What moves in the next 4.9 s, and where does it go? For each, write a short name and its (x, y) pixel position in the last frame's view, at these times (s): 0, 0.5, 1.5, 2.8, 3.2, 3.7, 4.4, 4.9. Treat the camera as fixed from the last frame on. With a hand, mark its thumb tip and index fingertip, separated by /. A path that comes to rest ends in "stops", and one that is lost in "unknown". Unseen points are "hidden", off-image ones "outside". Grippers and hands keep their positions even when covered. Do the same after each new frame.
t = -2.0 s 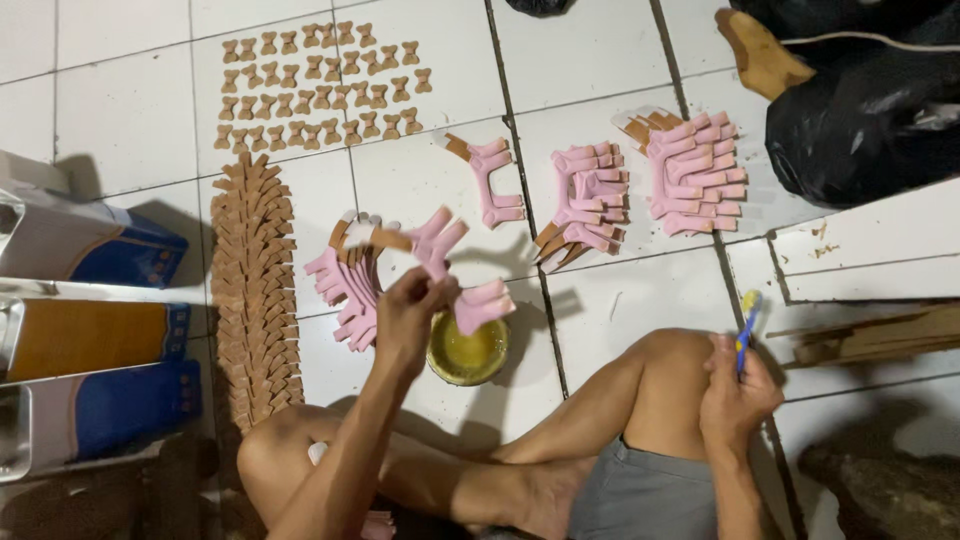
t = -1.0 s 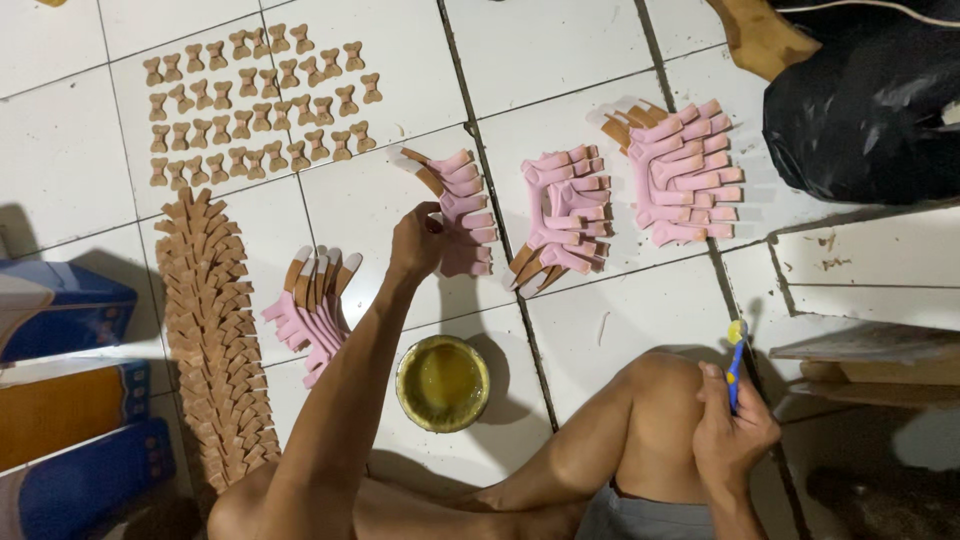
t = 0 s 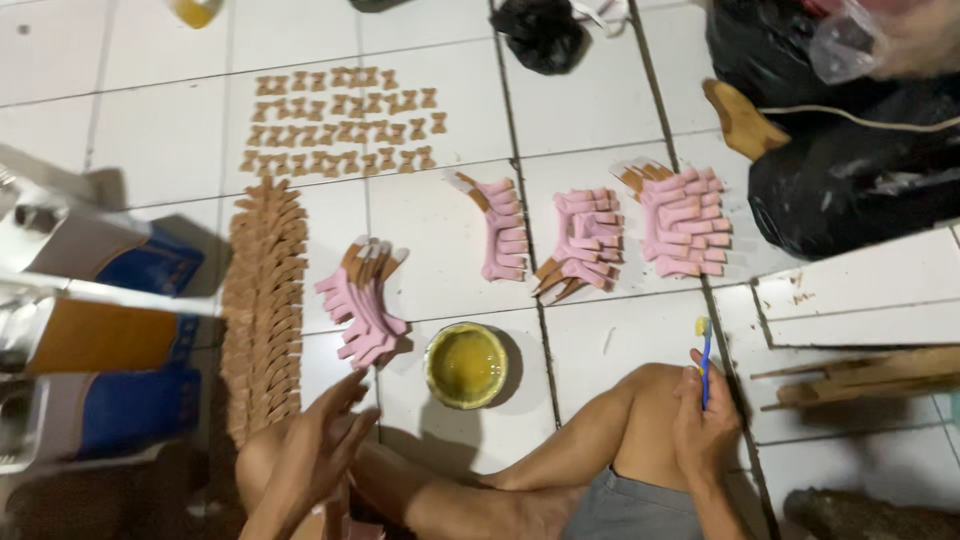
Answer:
blue and yellow toothbrush: (705, 361) (541, 354) (517, 367) (496, 340) (451, 325) (458, 287) (531, 353) (488, 359)
pink sandal uppers with brown straps: hidden (363, 525) (346, 538) (319, 442) (332, 400) (326, 383) (343, 458) (353, 481)
left hand: (373, 414)/(359, 373) outside/(320, 526) outside (286, 455)/(282, 406) (193, 471)/(214, 412) (141, 480)/(166, 411) (316, 422)/(334, 401) (324, 437)/(336, 432)
right hand: (690, 373)/(692, 357) (535, 375)/(531, 356) (512, 387)/(506, 376) (451, 348)/(452, 336) (405, 324)/(406, 316) (406, 295)/(407, 291) (538, 358)/(520, 353) (499, 366)/(498, 362)

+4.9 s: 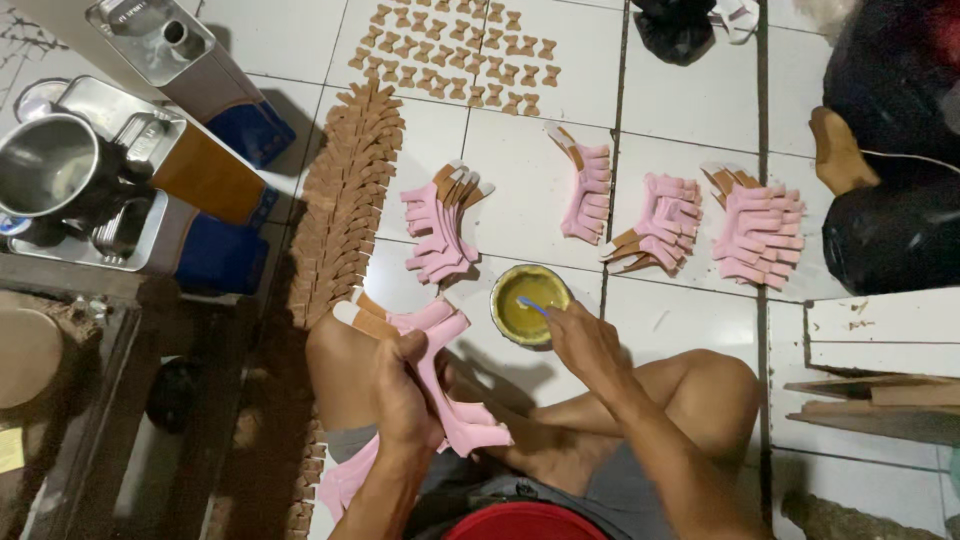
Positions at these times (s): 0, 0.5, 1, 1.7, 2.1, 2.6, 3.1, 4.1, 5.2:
blue and yellow toothbrush: (546, 314) (704, 314) (591, 338) (588, 339) (584, 335) (575, 352) (603, 369) (600, 348) (604, 342)
pink sandal uppers with brown straps: (430, 378) (469, 378) (488, 384) (503, 408) (508, 417) (504, 393) (504, 391) (472, 336) (468, 337)
left hand: (415, 330)/(424, 330) (453, 334)/(466, 320) (476, 344)/(492, 327) (505, 358)/(511, 366) (509, 368)/(517, 370) (500, 342)/(515, 311) (501, 339)/(516, 307) (522, 373)/(524, 340) (515, 377)/(528, 335)
right hand: (556, 322)/(553, 320) (710, 333)/(709, 312) (597, 369)/(577, 346) (600, 364)/(594, 335) (611, 361)/(603, 330) (606, 377)/(597, 353) (617, 376)/(609, 351) (620, 380)/(609, 347) (627, 367)/(616, 338)

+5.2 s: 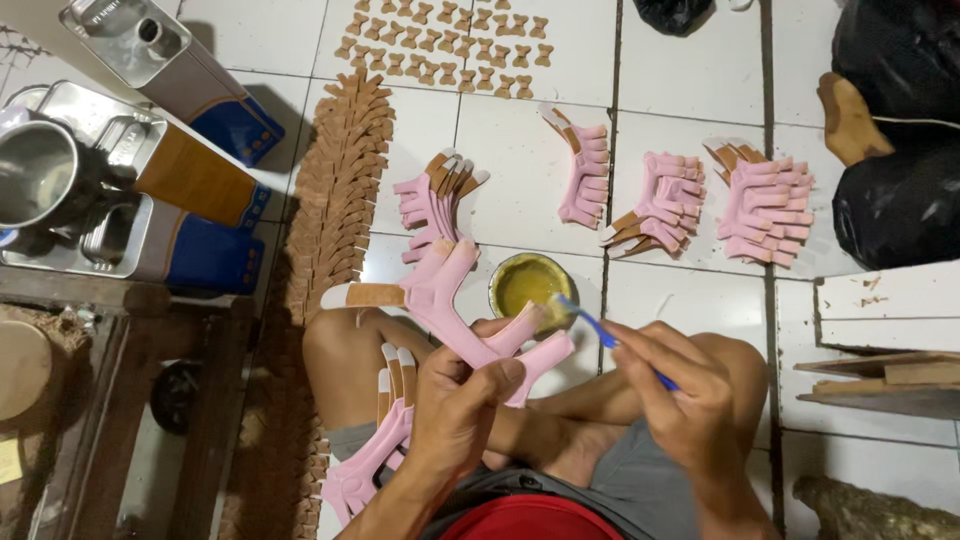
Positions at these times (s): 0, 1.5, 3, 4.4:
blue and yellow toothbrush: (598, 330) (641, 311) (626, 333) (757, 365)
pink sandal uppers with brown straps: (459, 330) (448, 331) (537, 304) (568, 173)
left hand: (508, 369)/(522, 325) (502, 355)/(513, 312) (529, 309)/(537, 290) (562, 171)/(558, 157)
right hand: (623, 354)/(611, 325) (659, 339)/(651, 317) (593, 343)/(584, 354) (743, 367)/(733, 366)

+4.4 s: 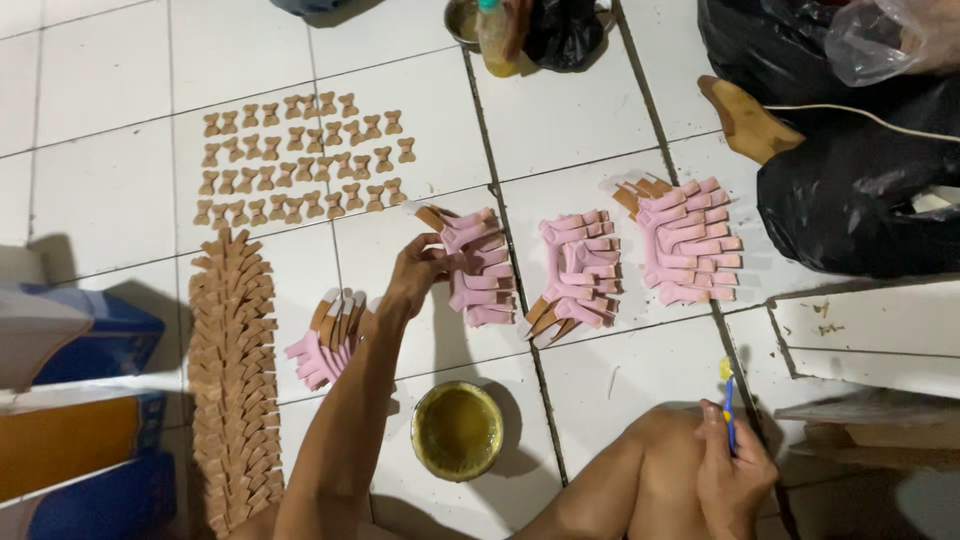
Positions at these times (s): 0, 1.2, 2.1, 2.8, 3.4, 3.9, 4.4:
blue and yellow toothbrush: (729, 405) (730, 404) (537, 385) (507, 450) (503, 413) (537, 405) (531, 521)
left hand: (461, 255)/(454, 239) (436, 269)/(421, 255) outside outside outside/(352, 508) outside/(351, 507) outside/(437, 514)
right hand: (714, 412)/(705, 409) (717, 414)/(706, 419) (536, 413)/(532, 398) (505, 473)/(495, 461) (522, 430)/(519, 418) (565, 423)/(555, 405) outside/(554, 513)

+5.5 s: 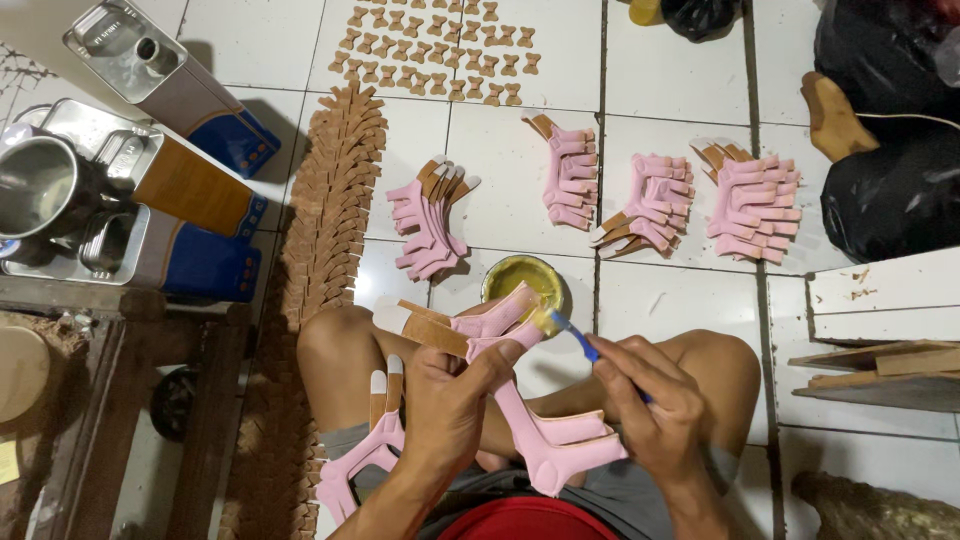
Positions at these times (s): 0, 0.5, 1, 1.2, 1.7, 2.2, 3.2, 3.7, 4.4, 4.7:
blue and yellow toothbrush: (582, 342) (588, 347) (651, 333) (589, 337) (587, 305) (623, 377) (600, 333) (651, 303) (612, 340) (627, 314)
pink sandal uppers with brown straps: (511, 402) (515, 402) (498, 383) (496, 385) (501, 394) (511, 355) (476, 324) (459, 327) (446, 323) (447, 325)
left hand: (515, 346)/(519, 308) (518, 348)/(520, 303) (499, 328)/(497, 285) (498, 329)/(496, 287) (506, 337)/(504, 297) (511, 328)/(518, 306) (525, 367)/(539, 331) (510, 364)/(523, 322) (509, 346)/(517, 306) (507, 353)/(518, 316)
right hand: (607, 364)/(601, 336) (625, 365)/(617, 336) (647, 364)/(631, 331) (609, 368)/(602, 332) (614, 337)/(612, 311) (573, 378)/(573, 370) (622, 356)/(612, 326) (665, 339)/(656, 310) (634, 372)/(623, 342) (652, 351)/(648, 320)

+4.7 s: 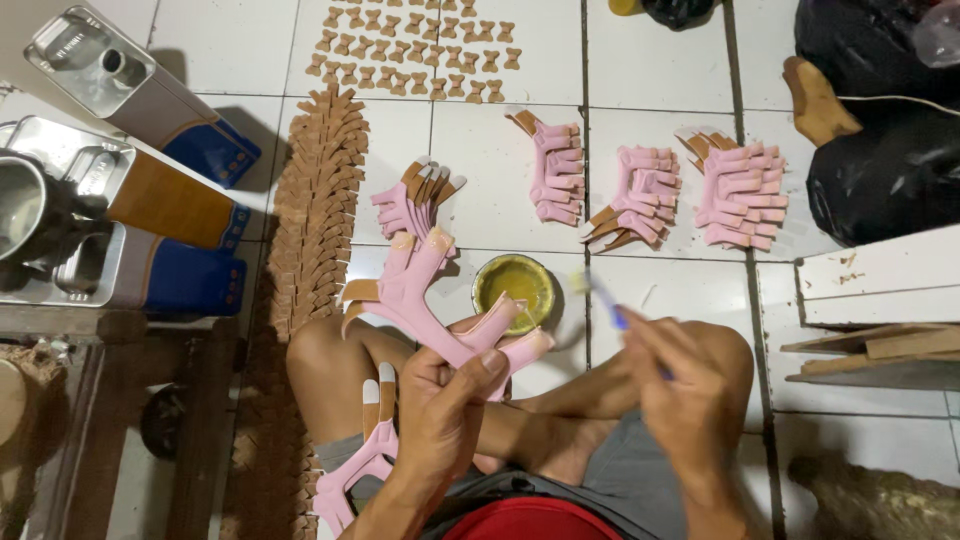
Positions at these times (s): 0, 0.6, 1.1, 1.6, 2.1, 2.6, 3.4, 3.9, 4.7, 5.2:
blue and yellow toothbrush: (614, 310) (641, 293) (592, 340) (598, 325) (733, 309) (739, 332) (736, 353) (736, 351) (741, 333) (737, 309)
pink sandal uppers with brown straps: (432, 330) (455, 325) (508, 308) (505, 305) (480, 248) (523, 196) (534, 199) (535, 199) (541, 191) (541, 191)
left hand: (493, 357)/(503, 317) (507, 359)/(510, 327) (542, 319)/(552, 314) (530, 318)/(543, 324) (496, 272)/(485, 252) (521, 229)/(518, 206) (522, 222)/(525, 205) (528, 220)/(524, 206) (469, 259)/(459, 235) (399, 452)/(358, 419)
right hand: (640, 346)/(634, 315) (652, 320)/(652, 294) (563, 355)/(558, 356) (568, 344)/(562, 341) (714, 328)/(708, 322) (726, 335)/(723, 339) (721, 357)/(719, 353) (721, 354)/(718, 351) (727, 337)/(725, 330) (723, 314)/(718, 318)

